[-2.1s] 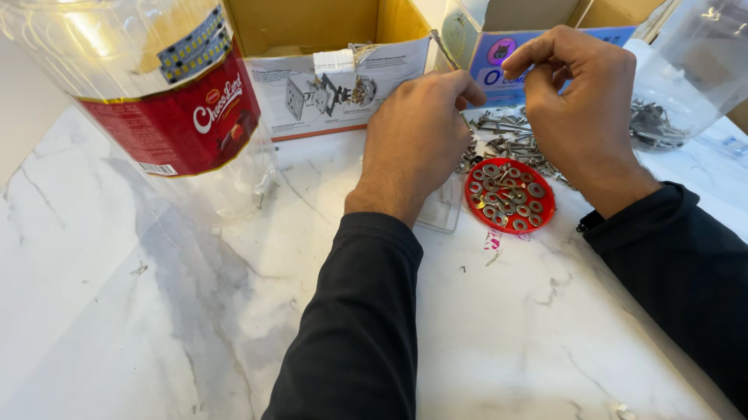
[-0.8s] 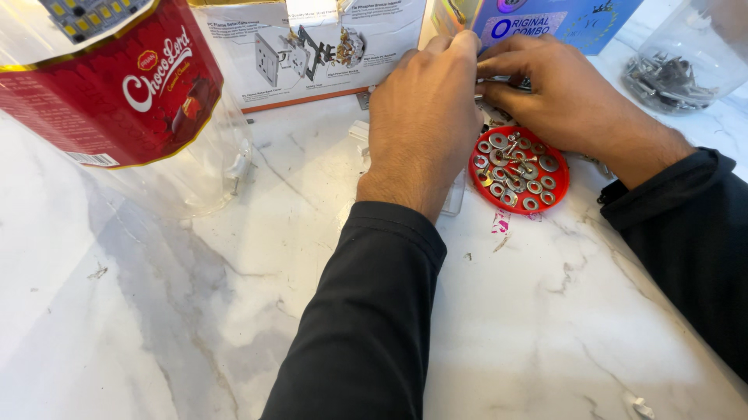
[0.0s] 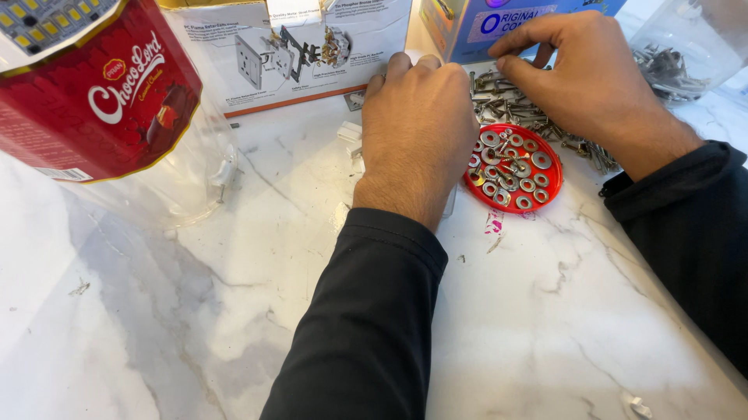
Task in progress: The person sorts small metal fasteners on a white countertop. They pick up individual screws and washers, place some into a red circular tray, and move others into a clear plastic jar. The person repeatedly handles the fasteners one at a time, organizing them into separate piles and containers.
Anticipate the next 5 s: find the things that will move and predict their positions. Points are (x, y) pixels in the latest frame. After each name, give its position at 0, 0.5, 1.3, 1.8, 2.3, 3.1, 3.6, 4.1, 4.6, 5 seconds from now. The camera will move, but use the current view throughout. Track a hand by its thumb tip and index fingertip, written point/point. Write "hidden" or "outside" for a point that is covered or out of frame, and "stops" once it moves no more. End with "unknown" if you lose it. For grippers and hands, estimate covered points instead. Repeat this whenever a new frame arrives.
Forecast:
small silver screw: hidden hidden hidden hidden hidden hidden (503, 32) (525, 30) hidden hidden
left hand: (454, 110)/(448, 108) (459, 105)/(456, 93) (442, 91)/(446, 70) (459, 84)/(450, 71) (461, 81)/(455, 71) (464, 90)/(453, 71) (484, 16)/(484, 14) (508, 42)/(514, 40) (562, 90)/(579, 94) (497, 157)/(511, 145)
right hand: (502, 66)/(497, 48) (481, 91)/(468, 63) (472, 91)/(471, 71) (469, 95)/(474, 77) (477, 102)/(483, 80) (480, 93)/(483, 71) (508, 37)/(507, 23) (536, 32)/(539, 22) (574, 43)/(560, 35) (570, 100)/(564, 77)

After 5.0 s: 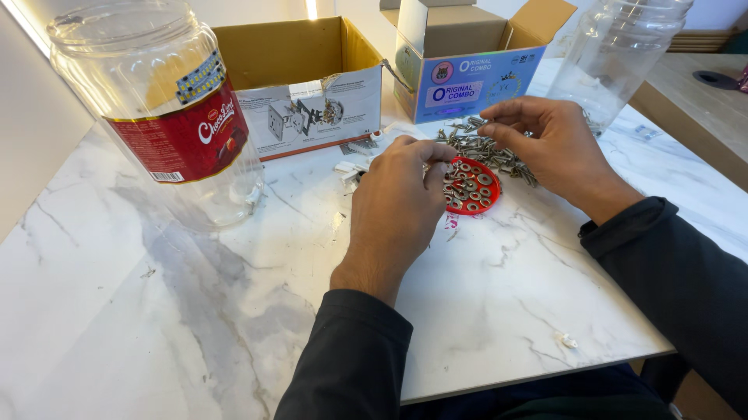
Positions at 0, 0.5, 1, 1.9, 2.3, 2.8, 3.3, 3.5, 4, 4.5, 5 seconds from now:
left hand: (439, 166)/(449, 160) (432, 173)/(436, 167) (431, 162)/(436, 157) (412, 112)/(413, 101) (410, 138)/(410, 122) (432, 139)/(424, 138) (452, 109)/(432, 81) (453, 102)/(437, 78) (446, 130)/(445, 114) (448, 144)/(450, 132) (441, 148)/(440, 131)
right hand: (489, 134)/(485, 121) (477, 172)/(470, 158) (477, 190)/(471, 175) (471, 106)/(466, 101) (455, 122)/(454, 112) (441, 143)/(435, 129) (467, 84)/(466, 80) (473, 76)/(474, 75) (493, 80)/(495, 77) (475, 122)/(477, 112) (467, 125)/(470, 114)

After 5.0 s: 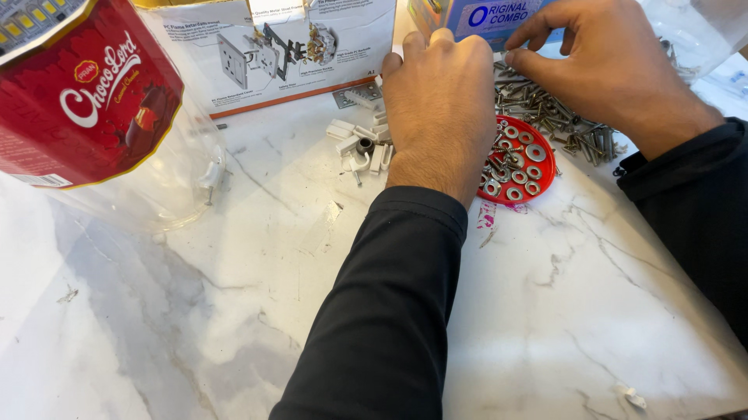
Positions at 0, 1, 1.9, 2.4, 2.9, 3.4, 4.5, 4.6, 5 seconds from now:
short silver screw: hidden (503, 61) (507, 127) (491, 141) hidden hidden hidden hidden hidden
left hand: (472, 95)/(474, 69) (492, 64)/(494, 61) (478, 143)/(485, 119) (479, 135)/(487, 119) (567, 205)/(521, 99) (590, 205)/(537, 91) (511, 66)/(521, 52) (507, 71)/(517, 57) (501, 74)/(513, 29)
right hand: (515, 63)/(522, 45) (514, 62)/(523, 52) (522, 124)/(516, 121) (508, 143)/(507, 137) (575, 40)/(578, 21) (536, 69)/(546, 51) (534, 63)/(538, 33) (536, 63)/(539, 31) (535, 65)/(530, 33)

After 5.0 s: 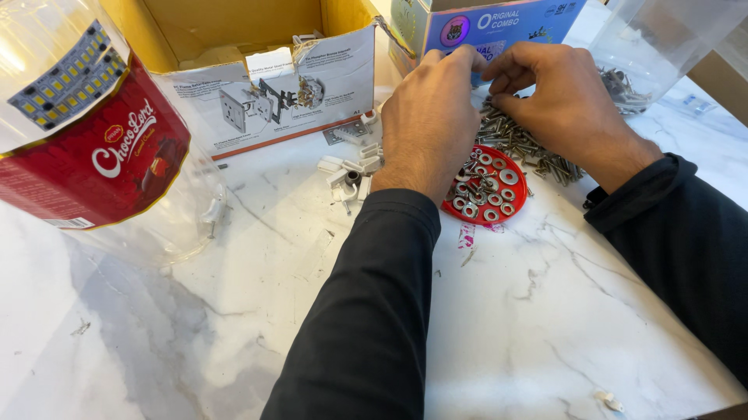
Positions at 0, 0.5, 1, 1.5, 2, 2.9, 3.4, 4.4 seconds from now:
tiny metal fastener: hidden hidden hidden hidden hidden (469, 50) (481, 60) hidden
left hand: (467, 109)/(472, 71) (439, 104)/(450, 77) (449, 96)/(455, 73) (456, 83)/(456, 80) (452, 77)/(454, 57) (463, 54)/(458, 41) (487, 61)/(486, 50) outside
right hand: (497, 99)/(490, 73) (500, 92)/(486, 86) (488, 84)/(481, 68) (481, 88)/(467, 72) (483, 96)/(464, 83) (485, 68)/(478, 45) (497, 54)/(502, 29) outside

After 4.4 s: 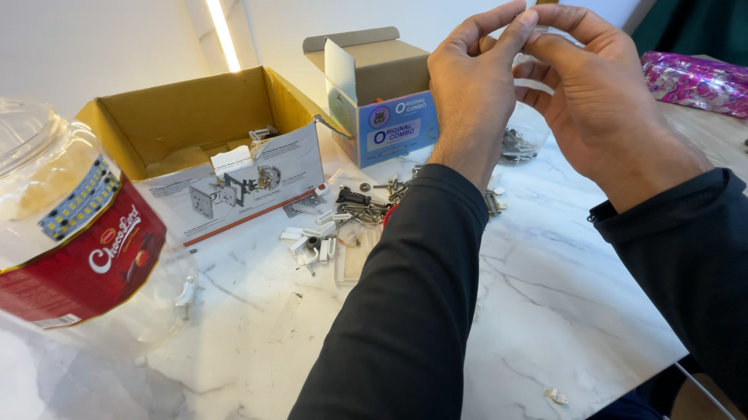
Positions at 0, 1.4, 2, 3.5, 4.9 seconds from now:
left hand: (529, 18)/(523, 10) (546, 40)/(543, 38) (429, 101)/(428, 90) (363, 199)/(367, 188) (380, 199)/(382, 195)
right hand: (529, 31)/(524, 21) (576, 20)/(596, 35) (431, 56)/(434, 55) (386, 196)/(379, 184) (392, 193)/(385, 185)

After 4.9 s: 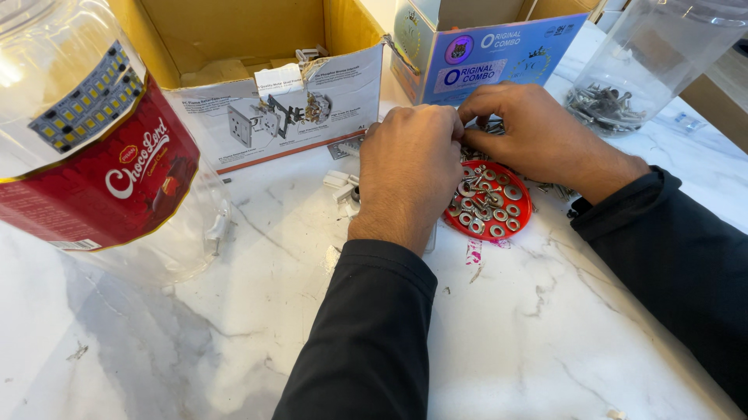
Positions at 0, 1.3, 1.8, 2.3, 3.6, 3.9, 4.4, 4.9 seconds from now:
long thin metal screw: hidden hidden (459, 89) (476, 82) (490, 70) (510, 74) (510, 138) (507, 163)
left hand: (451, 144)/(454, 139) (454, 134)/(444, 106) (458, 97)/(450, 93) (438, 86)/(438, 67) (466, 114)/(463, 84) (498, 125)/(475, 99) (545, 290)/(488, 157) (505, 280)/(473, 146)
right hand: (465, 138)/(457, 127) (461, 108)/(454, 96) (474, 80)/(469, 69) (484, 83)/(486, 74) (514, 54)/(500, 56) (528, 58)/(517, 48) (515, 113)/(507, 105) (513, 143)/(505, 142)

